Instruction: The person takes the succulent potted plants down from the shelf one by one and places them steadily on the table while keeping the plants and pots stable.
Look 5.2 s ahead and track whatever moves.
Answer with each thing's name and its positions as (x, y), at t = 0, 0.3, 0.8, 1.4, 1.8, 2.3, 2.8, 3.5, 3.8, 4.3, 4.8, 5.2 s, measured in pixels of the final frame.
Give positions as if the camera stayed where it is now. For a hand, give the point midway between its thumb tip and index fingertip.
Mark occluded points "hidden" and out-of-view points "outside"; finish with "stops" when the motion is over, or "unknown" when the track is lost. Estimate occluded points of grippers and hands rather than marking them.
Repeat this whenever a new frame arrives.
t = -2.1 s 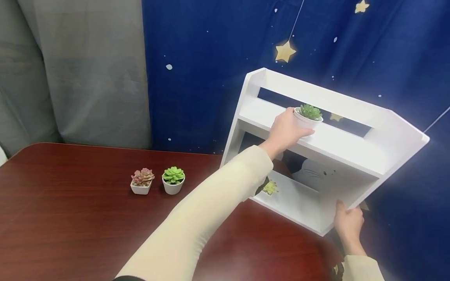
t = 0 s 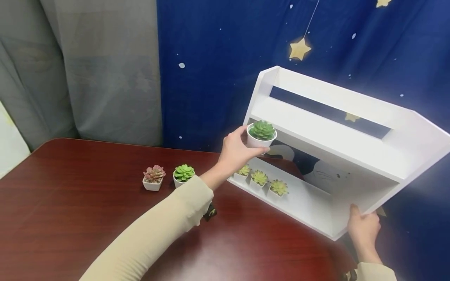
dark green succulent in round white pot: (261, 134) (247, 137) (235, 145) (229, 153) (226, 160) (223, 168) (219, 173) (215, 175) stops
left hand: (257, 139) (244, 138) (230, 147) (223, 154) (219, 161) (216, 170) (211, 175) (207, 178) (207, 178) (207, 172) (214, 165) (234, 173)

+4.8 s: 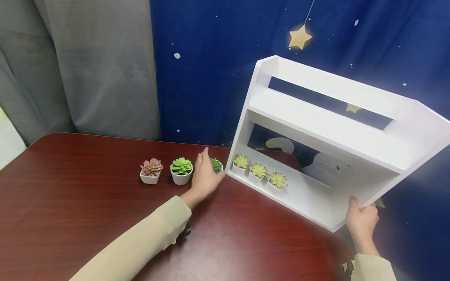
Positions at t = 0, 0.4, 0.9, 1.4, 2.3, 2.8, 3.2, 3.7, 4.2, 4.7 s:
left hand: (212, 159) (232, 166) (234, 169) (233, 169) (238, 169) stops

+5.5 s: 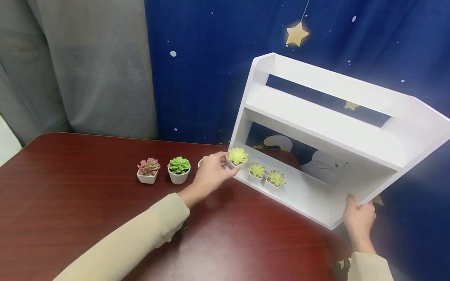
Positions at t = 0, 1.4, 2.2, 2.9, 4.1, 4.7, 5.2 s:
yellow-green succulent in angular white pot: (237, 158) (169, 171) (141, 186) (137, 191) stops
left hand: (230, 162) (161, 176) (134, 193) (130, 201) (125, 190) (168, 187) (208, 184)

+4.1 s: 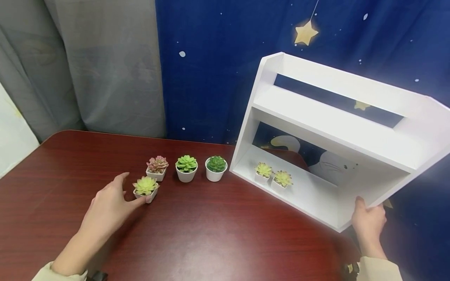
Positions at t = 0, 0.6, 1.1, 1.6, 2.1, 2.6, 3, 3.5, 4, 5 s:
left hand: (134, 186) (176, 184) (214, 182) (240, 177) (252, 173) (257, 173) (260, 173) (258, 172) (259, 173) (253, 174)

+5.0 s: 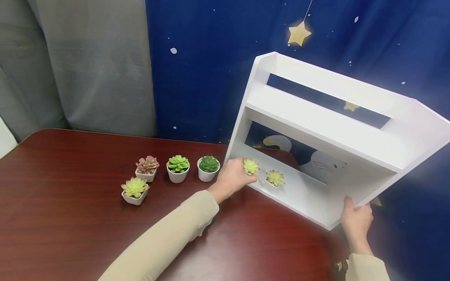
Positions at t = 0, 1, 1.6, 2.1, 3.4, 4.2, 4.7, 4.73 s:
yellow-green succulent in angular white pot: (250, 168) (231, 172) (212, 181) (190, 186) (177, 193) stops
left hand: (246, 174) (228, 174) (209, 184) (186, 186) (171, 195) (180, 185) (220, 186) (222, 186)

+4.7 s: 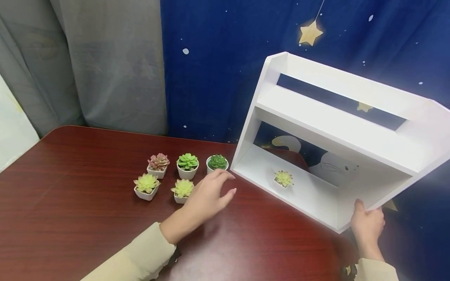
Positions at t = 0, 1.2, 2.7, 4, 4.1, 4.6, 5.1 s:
yellow-green succulent in angular white pot: (283, 181) (283, 181) (283, 180) (268, 170) (267, 170) (249, 172) (237, 184)
left hand: (230, 185) (264, 184) (278, 180) (265, 171) (263, 171) (246, 174) (231, 189)

